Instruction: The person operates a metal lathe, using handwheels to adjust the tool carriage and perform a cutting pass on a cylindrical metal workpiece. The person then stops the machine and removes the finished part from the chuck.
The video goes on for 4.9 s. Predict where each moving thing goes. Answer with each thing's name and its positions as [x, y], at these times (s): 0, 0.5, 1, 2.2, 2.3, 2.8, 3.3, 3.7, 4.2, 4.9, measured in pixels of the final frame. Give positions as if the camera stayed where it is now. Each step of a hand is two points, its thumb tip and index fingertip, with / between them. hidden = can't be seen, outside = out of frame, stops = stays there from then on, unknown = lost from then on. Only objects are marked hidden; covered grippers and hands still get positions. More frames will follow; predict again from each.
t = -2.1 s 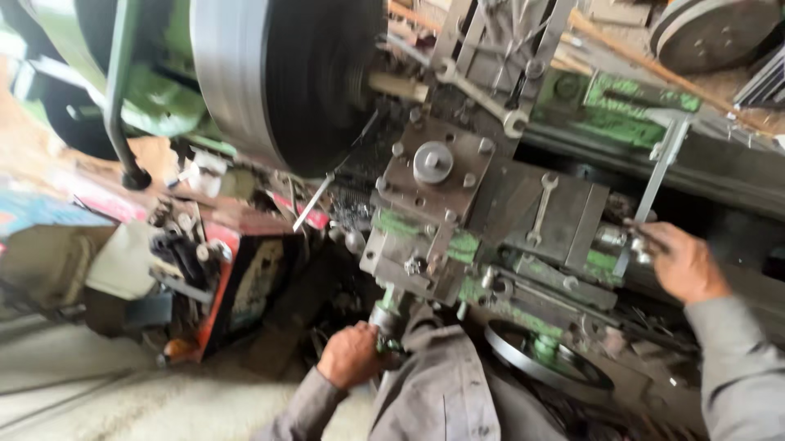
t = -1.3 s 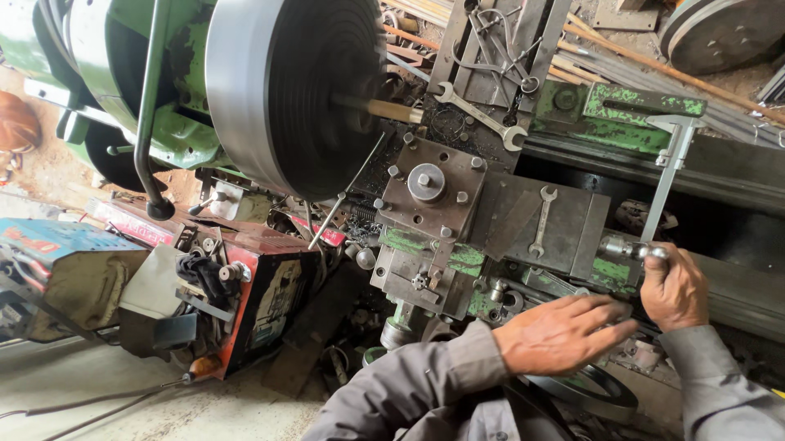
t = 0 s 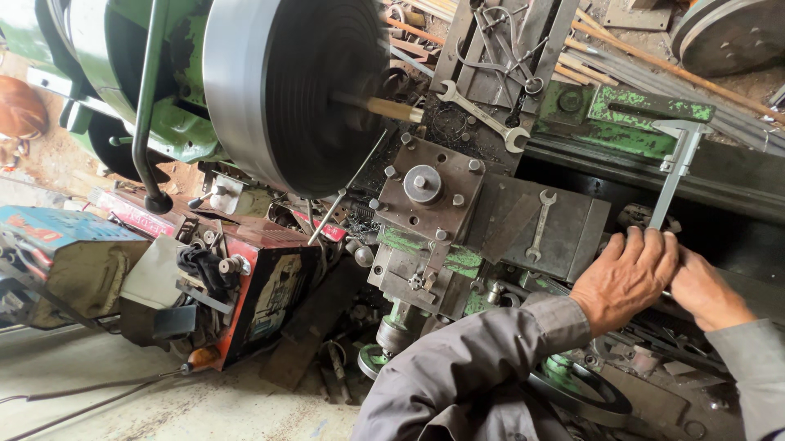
steel ball crank handle: [664, 274] [667, 283] [659, 283] hidden hidden [671, 250] [666, 274] hidden hidden [654, 270]
left hand: [656, 271]/[667, 231] [648, 264]/[651, 240] [654, 275]/[663, 221] [649, 280]/[668, 239] [645, 280]/[664, 238] [651, 264]/[657, 222] [649, 268]/[641, 222] [652, 287]/[646, 262] [652, 292]/[652, 233] [639, 283]/[659, 240]
right hand: [656, 252]/[643, 244] [655, 245]/[634, 249] [658, 298]/[665, 257] [661, 273]/[646, 257] [662, 270]/[645, 257] [659, 268]/[638, 263] [643, 284]/[667, 235] [627, 271]/[655, 242] [628, 266]/[640, 250] [652, 262]/[646, 256]

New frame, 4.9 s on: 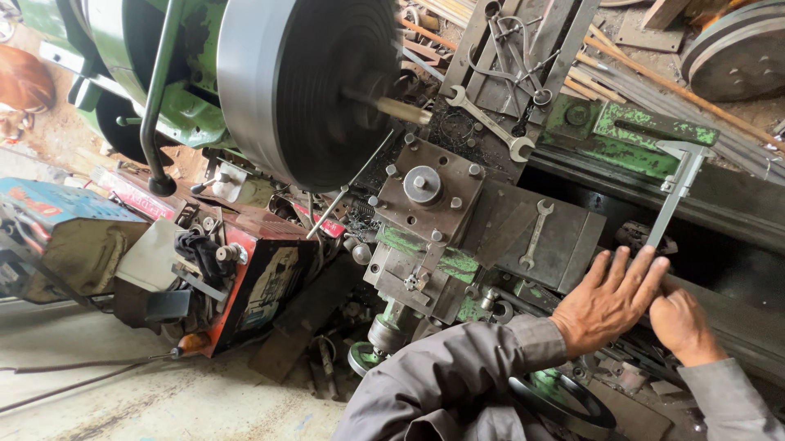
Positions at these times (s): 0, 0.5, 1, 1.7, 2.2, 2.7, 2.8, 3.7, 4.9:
steel ball crank handle: [654, 289] [657, 294] [656, 298] [665, 282] [661, 268] [658, 253] [661, 260] hidden [651, 294]
left hand: [637, 300]/[660, 259] [630, 291]/[649, 243] [642, 293]/[638, 251] [638, 293]/[647, 246] [641, 294]/[661, 253] [642, 286]/[652, 237] [643, 280]/[649, 234] [636, 294]/[656, 245] [636, 296]/[635, 245]
right hand: [652, 281]/[647, 276] [652, 276]/[634, 271] [641, 324]/[659, 269] [679, 289]/[662, 276] [662, 286]/[644, 279] [665, 252]/[650, 232] [668, 254]/[663, 233] [630, 282]/[637, 271] [639, 318]/[652, 260]

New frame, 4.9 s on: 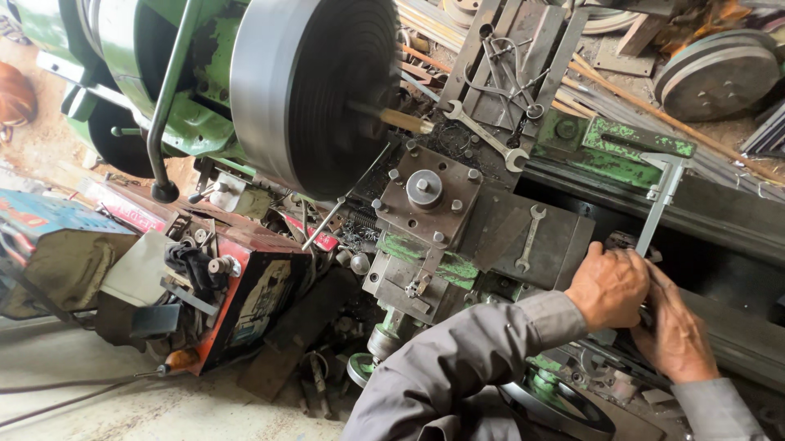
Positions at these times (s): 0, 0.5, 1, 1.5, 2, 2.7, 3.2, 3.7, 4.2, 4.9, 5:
steel ball crank handle: [644, 300] [648, 281] [656, 271] [648, 263] hidden hidden [656, 307] [663, 310] hidden hidden hidden
left hand: [629, 302]/[626, 253] [624, 296]/[629, 260] [630, 298]/[648, 256] [626, 294]/[635, 243] [656, 300]/[636, 248] [633, 307]/[655, 264] [635, 316]/[638, 258] [651, 315]/[641, 246] [632, 312]/[650, 270] [639, 308]/[652, 267] [639, 306]/[653, 266]
right hand: [634, 325]/[643, 267] [654, 287]/[645, 253] [655, 287]/[644, 285] [652, 264]/[645, 246] [619, 294]/[641, 255] [642, 299]/[643, 298] [661, 320]/[665, 290] [656, 319]/[660, 285] [661, 286]/[641, 277] [628, 323]/[637, 308] [637, 333]/[641, 314]

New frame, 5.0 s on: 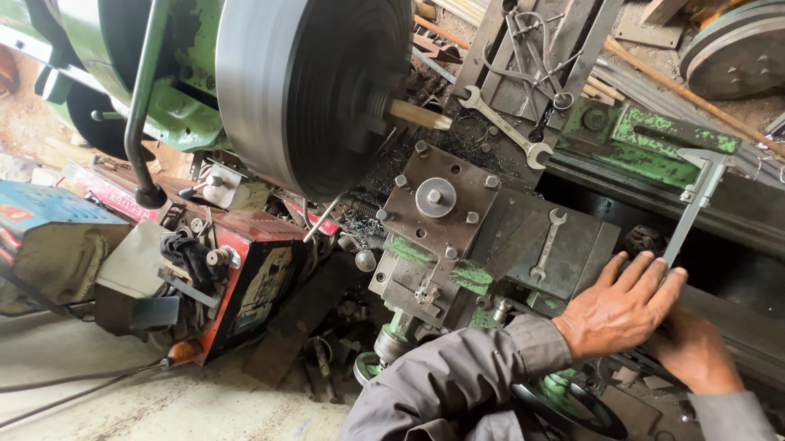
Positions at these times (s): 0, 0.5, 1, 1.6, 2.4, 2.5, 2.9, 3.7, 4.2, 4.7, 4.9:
small green handwheel with steel rim: [374, 371] [374, 371] [385, 374] stops
left hand: [660, 311]/[679, 270] [468, 399]/[463, 387] [383, 393]/[371, 352] [388, 401]/[373, 361] [399, 404]/[369, 370] [398, 405]/[369, 371] [398, 404]/[369, 370] [397, 401]/[365, 367] [397, 397]/[361, 373] [398, 397]/[369, 370] [399, 397]/[369, 366]
right hand: [648, 329]/[654, 309] [673, 287]/[669, 276] [647, 286]/[642, 292] [636, 311]/[636, 309] [665, 281]/[661, 266] [664, 280]/[662, 267] [668, 285]/[663, 264] [674, 283]/[676, 274] [670, 299]/[664, 294] [637, 307]/[638, 311] [635, 302]/[632, 301]

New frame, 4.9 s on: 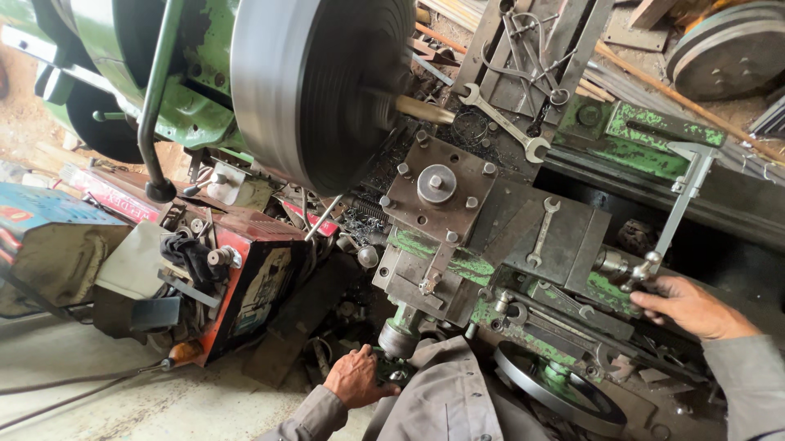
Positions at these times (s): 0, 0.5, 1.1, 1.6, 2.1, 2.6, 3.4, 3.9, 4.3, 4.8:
steel ball crank handle: [642, 272] [642, 264] [640, 222] [655, 212] [680, 225] hidden hidden [692, 239] hidden hidden
left hand: [400, 394]/[371, 364] [522, 360]/[521, 328] [636, 263]/[657, 247] [649, 268]/[665, 247] [679, 260]/[670, 222] [711, 223]/[671, 227] [675, 238]/[670, 219] [686, 265]/[671, 245] [686, 269]/[688, 249] [691, 247]/[675, 222]
right hand: [633, 297]/[630, 297] [635, 281]/[631, 252] [629, 245]/[630, 233] [626, 222]/[625, 215] [651, 226]/[652, 209] [661, 236]/[680, 251] [640, 243]/[652, 234] [665, 216]/[645, 223] [646, 229]/[633, 226] [641, 222]/[637, 220]

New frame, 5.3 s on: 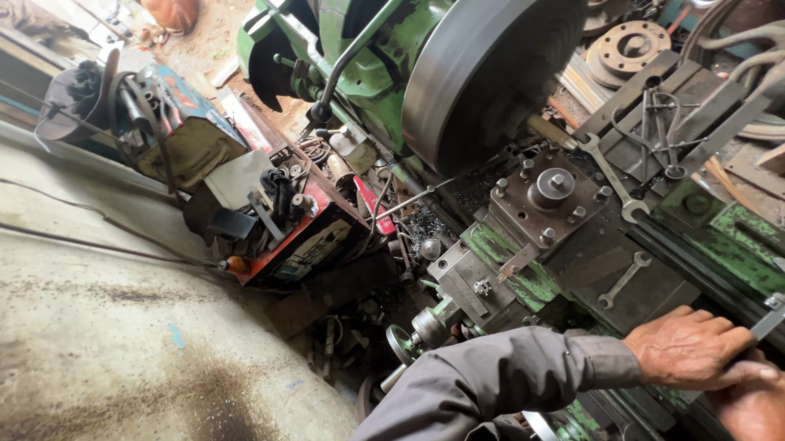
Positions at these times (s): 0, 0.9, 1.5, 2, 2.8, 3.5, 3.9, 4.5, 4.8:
steel ball crank handle: hidden hidden hidden [747, 391] [728, 380] [705, 394] [699, 396] [682, 387] [684, 388]
left hand: [757, 383]/[731, 356] [739, 375]/[722, 348] [744, 389]/[733, 367] [754, 415]/[735, 388] [762, 377]/[730, 351] [764, 381]/[726, 356] [764, 381]/[729, 354] [765, 386]/[691, 373] [754, 379]/[700, 355]
right hand: [695, 364]/[716, 364] [674, 377]/[701, 369] [711, 356]/[691, 350] [703, 384]/[680, 372] [717, 385]/[725, 369] [714, 383]/[732, 382] [699, 393]/[715, 410] [682, 377]/[702, 392] [669, 373]/[705, 380]

